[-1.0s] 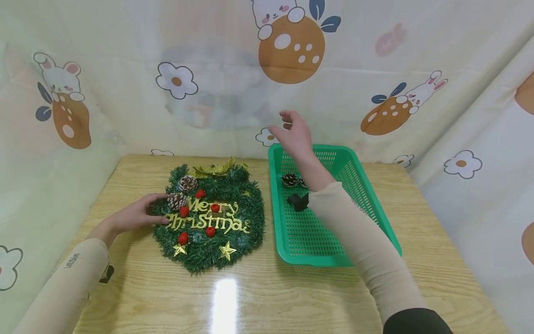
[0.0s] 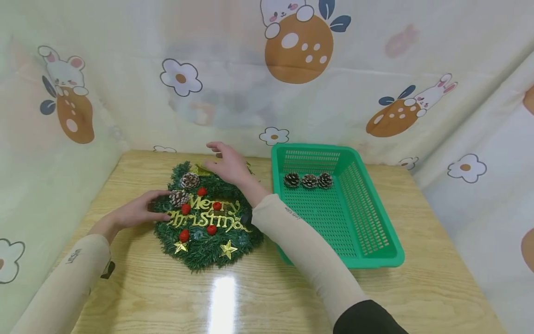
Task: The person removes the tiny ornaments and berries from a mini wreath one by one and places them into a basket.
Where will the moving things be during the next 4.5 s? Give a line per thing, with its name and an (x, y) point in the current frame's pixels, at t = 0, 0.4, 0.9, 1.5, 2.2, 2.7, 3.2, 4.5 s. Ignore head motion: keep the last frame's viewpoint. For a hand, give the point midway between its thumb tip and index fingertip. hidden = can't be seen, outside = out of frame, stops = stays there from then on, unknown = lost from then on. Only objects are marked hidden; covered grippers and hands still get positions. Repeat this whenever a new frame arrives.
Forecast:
white-tipped pine cone: (189, 181) (189, 181) (189, 180) (190, 181) (190, 180) (193, 176) (200, 169) (222, 151)
right hand: (216, 154) (205, 165) (200, 176) (199, 182) (200, 181) (201, 177) (206, 168) (228, 151)

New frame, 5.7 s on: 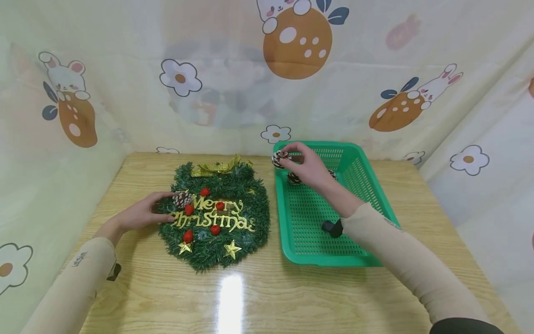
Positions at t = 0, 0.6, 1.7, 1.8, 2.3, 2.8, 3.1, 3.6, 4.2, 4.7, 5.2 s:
white-tipped pine cone: (280, 159) (297, 168) (292, 190) stops
right hand: (289, 157) (304, 166) (300, 188) (300, 189) (302, 192) (302, 187) (298, 171) (273, 153) (229, 161) (202, 176) (189, 190)

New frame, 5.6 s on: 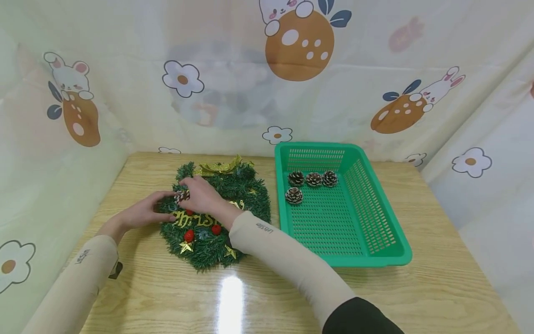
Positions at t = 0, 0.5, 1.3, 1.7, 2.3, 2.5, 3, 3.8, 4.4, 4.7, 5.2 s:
white-tipped pine cone: (182, 196) (180, 197) (181, 193) (186, 180) (205, 168) (216, 162) (243, 161) (279, 165) (303, 162) (312, 168) (316, 176)
right hand: (191, 193) (191, 197) (190, 191) (193, 181) (209, 169) (219, 163) (246, 160) (285, 163) (307, 160) (315, 165) (316, 176)

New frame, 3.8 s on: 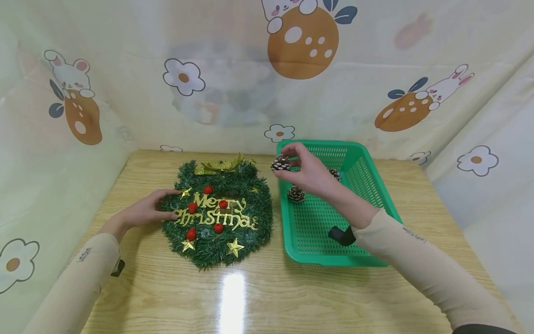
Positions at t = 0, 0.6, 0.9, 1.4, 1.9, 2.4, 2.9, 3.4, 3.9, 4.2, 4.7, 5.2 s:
white-tipped pine cone: (281, 165) (306, 162) (314, 167) (319, 175) (316, 182) (314, 189) (315, 192) (314, 194) stops
right hand: (287, 163) (310, 159) (318, 164) (319, 175) (318, 181) (316, 186) (317, 189) (316, 188) (312, 161) (300, 148) (271, 160) (241, 177)

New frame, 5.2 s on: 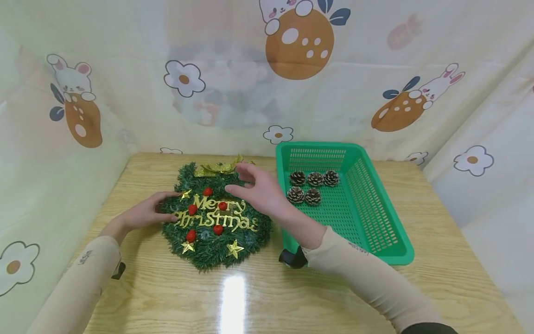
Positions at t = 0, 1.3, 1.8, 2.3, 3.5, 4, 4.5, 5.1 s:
small red berry: (218, 230) (218, 230) (218, 230) (218, 230) (218, 229) (218, 229) (209, 217) (215, 175)
right hand: (240, 175) (224, 195) (220, 204) (220, 217) (227, 226) (226, 227) (216, 216) (222, 176)

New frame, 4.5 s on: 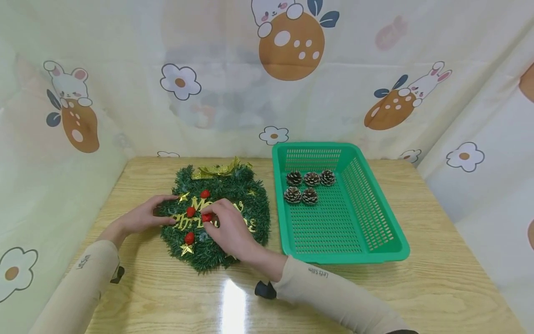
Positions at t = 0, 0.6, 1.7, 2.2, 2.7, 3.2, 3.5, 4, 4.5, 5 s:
small red berry: (207, 218) (212, 176) (314, 149) (324, 158) (323, 163) (323, 165) (324, 165) (316, 171) stops
right hand: (214, 216) (219, 176) (319, 149) (330, 157) (329, 162) (329, 164) (331, 164) (330, 164) (328, 158) (322, 145)

